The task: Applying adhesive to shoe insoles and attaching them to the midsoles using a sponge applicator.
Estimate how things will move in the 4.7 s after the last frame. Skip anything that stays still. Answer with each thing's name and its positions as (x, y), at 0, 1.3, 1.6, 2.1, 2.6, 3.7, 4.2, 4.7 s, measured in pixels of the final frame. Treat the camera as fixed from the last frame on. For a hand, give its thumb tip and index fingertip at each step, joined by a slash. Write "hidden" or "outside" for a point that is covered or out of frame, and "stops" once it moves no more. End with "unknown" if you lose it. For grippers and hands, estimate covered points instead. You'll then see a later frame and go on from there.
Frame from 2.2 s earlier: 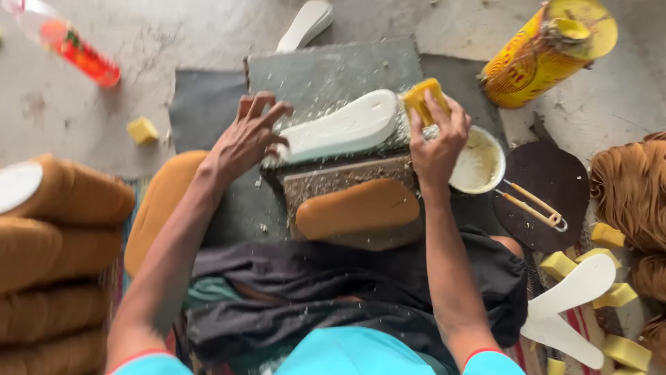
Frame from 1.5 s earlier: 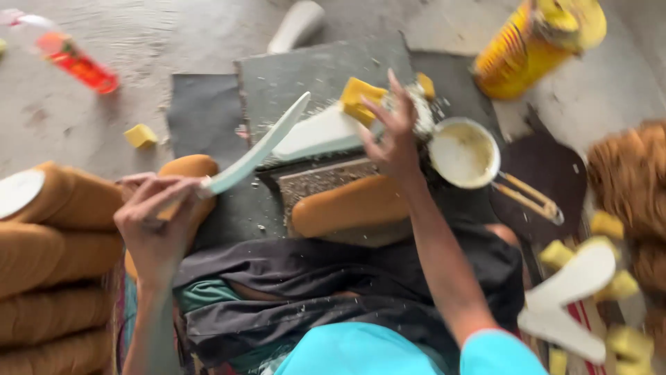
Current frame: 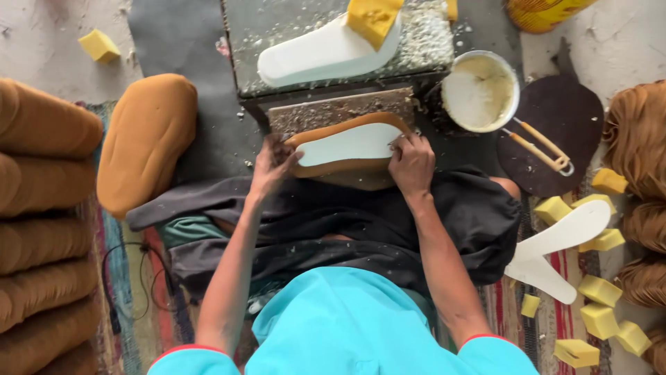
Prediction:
left hand: (299, 154)/(285, 137) (268, 166)/(251, 140) (115, 205)/(103, 204) (108, 193)/(96, 196) (219, 203)/(197, 184) (192, 190)/(170, 177) (187, 205)/(182, 180) (183, 214)/(175, 193)
right hand: (398, 148)/(398, 143) (364, 175)/(374, 163) (311, 235)/(317, 214) (339, 233)/(346, 229) (343, 237)/(350, 235) (345, 234)/(358, 227) (352, 232)/(360, 224) (456, 212)/(480, 207)

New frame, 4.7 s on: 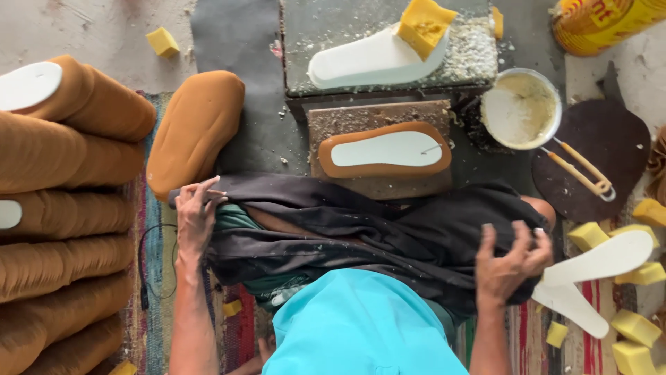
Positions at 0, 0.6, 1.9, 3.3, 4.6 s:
left hand: (223, 200)/(218, 179) (195, 255)/(197, 234) (233, 199)/(227, 186) (173, 164)/(159, 167) (195, 185)/(160, 181)
right hand: (488, 228)/(514, 226) (545, 241)/(556, 248) (383, 220)/(389, 209) (375, 233)/(383, 232) (368, 234)/(375, 227)

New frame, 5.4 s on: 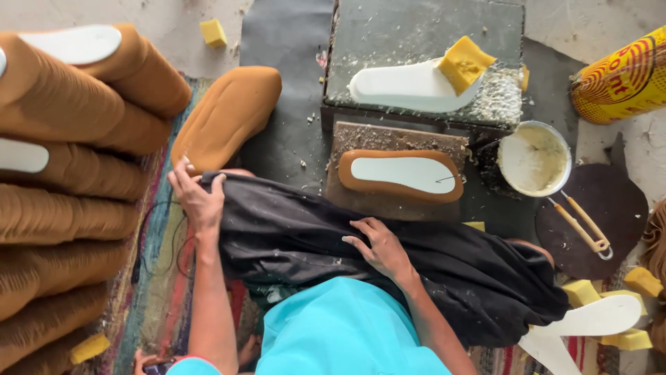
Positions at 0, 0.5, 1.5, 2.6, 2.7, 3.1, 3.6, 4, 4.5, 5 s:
yellow glue sponge: (465, 65) (465, 65) (465, 65) (465, 65) (465, 65) (465, 65) (465, 65) (523, 84) (553, 139) (553, 140)
tan sole-shaped piece: (226, 117) (226, 117) (356, 198) (420, 162) (413, 165) (401, 167) (412, 169) stops
left hand: (220, 173)/(186, 156) (196, 150)/(186, 153) (328, 186)/(323, 133) (359, 168)/(356, 144) (355, 169)/(351, 146) (341, 170)/(333, 159) (340, 116)/(339, 101) (356, 94)/(362, 89) (345, 91)/(364, 94) (347, 95)/(362, 95)
right hand: (348, 240)/(353, 223) (393, 230)/(393, 225) (417, 204)/(408, 186) (471, 170)/(483, 156) (461, 174)/(474, 159) (444, 175)/(457, 167) (484, 138)/(495, 143) (518, 107)/(537, 84) (551, 159)/(560, 139) (547, 166)/(563, 145)

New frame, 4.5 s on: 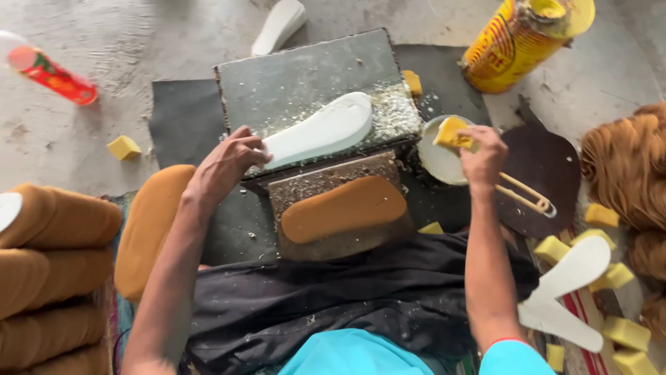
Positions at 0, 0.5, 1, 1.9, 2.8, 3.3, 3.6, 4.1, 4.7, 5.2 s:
yellow glue sponge: (454, 133) (453, 135) (456, 140) (300, 118) (295, 123) (311, 139) (277, 190) (365, 129) (390, 93) (342, 111)
white insole: (314, 132) (314, 132) (314, 132) (314, 132) (314, 132) (314, 132) (314, 132) (314, 132) (300, 110) (269, 198)
left hand: (253, 164)/(271, 161) (255, 167)/(268, 162) (250, 166)/(262, 170) (258, 170)/(277, 163) (272, 179)/(274, 161) (346, 105)/(393, 59) (332, 92)/(337, 63) (257, 159)/(261, 152) (228, 124)/(230, 110) (198, 237)/(194, 230)
right hand: (462, 149)/(461, 131) (461, 156)/(463, 136) (460, 152)/(468, 133) (325, 122)/(310, 105) (314, 144)/(298, 116) (297, 142)/(302, 125) (281, 213)/(274, 188) (369, 153)/(362, 124) (386, 121)/(400, 93) (343, 180)/(343, 164)

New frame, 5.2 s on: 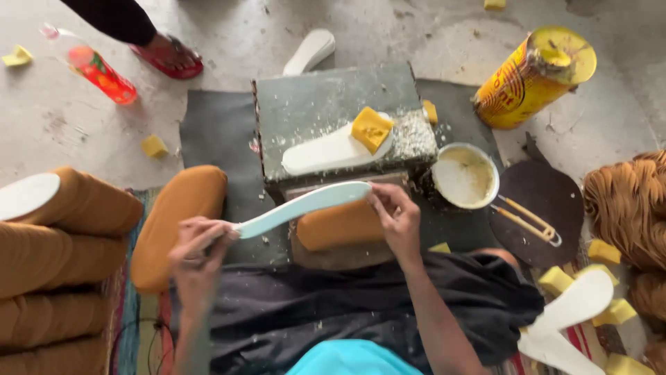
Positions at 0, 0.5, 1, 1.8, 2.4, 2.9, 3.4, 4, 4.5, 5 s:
white insole: (302, 204) (365, 215) (355, 217) (358, 223) (358, 222) (358, 223) (358, 223) hidden hidden hidden
tan sole-shaped piece: (175, 221) (175, 221) (175, 221) (175, 221) (175, 221) (183, 227) (346, 265) (357, 222) (367, 219) (360, 217)
left hand: (232, 233)/(230, 226) (315, 226)/(294, 199) (303, 230)/(287, 212) (316, 233)/(301, 223) (315, 244)/(334, 221) (198, 207)/(189, 199) (295, 308)/(313, 284) (307, 235)/(301, 223) (325, 232)/(325, 219) (321, 194)/(320, 186)
right hand: (367, 197)/(369, 182) (419, 211)/(432, 199) (407, 215)/(421, 205) (393, 238)/(387, 223) (382, 249)/(372, 224) (397, 256)/(398, 251) (398, 264)/(387, 250) (398, 221)/(407, 216) (416, 221)/(430, 219) (410, 189)/(425, 188)

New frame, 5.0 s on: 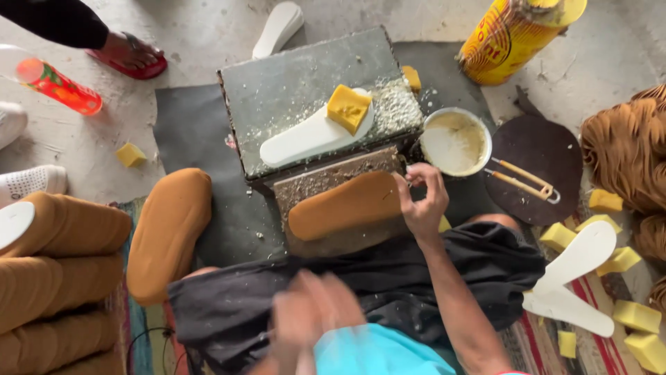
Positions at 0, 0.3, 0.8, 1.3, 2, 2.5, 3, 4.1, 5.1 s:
yellow glue sponge: (349, 108) (346, 108) (449, 156) (327, 116) (323, 135) (343, 163) (415, 124) (363, 114) (363, 114)
white insole: (314, 134) (314, 134) (314, 134) (314, 134) (314, 134) (314, 134) (319, 138) (317, 245) (346, 209)
left hand: (295, 195)/(291, 187) (267, 170)/(278, 157) (260, 177)/(280, 167) (271, 172)/(288, 157) (337, 107)/(342, 78) (286, 138)/(295, 114) (271, 167)/(276, 157) (264, 256)/(257, 241) (306, 224)/(291, 214)
right hand: (397, 174)/(412, 171) (354, 127)/(361, 108) (458, 164)/(461, 154) (336, 145)/(333, 134) (330, 146)/(329, 125) (332, 188)/(331, 158) (413, 137)/(419, 113) (374, 225)/(375, 203) (393, 207)/(392, 208)

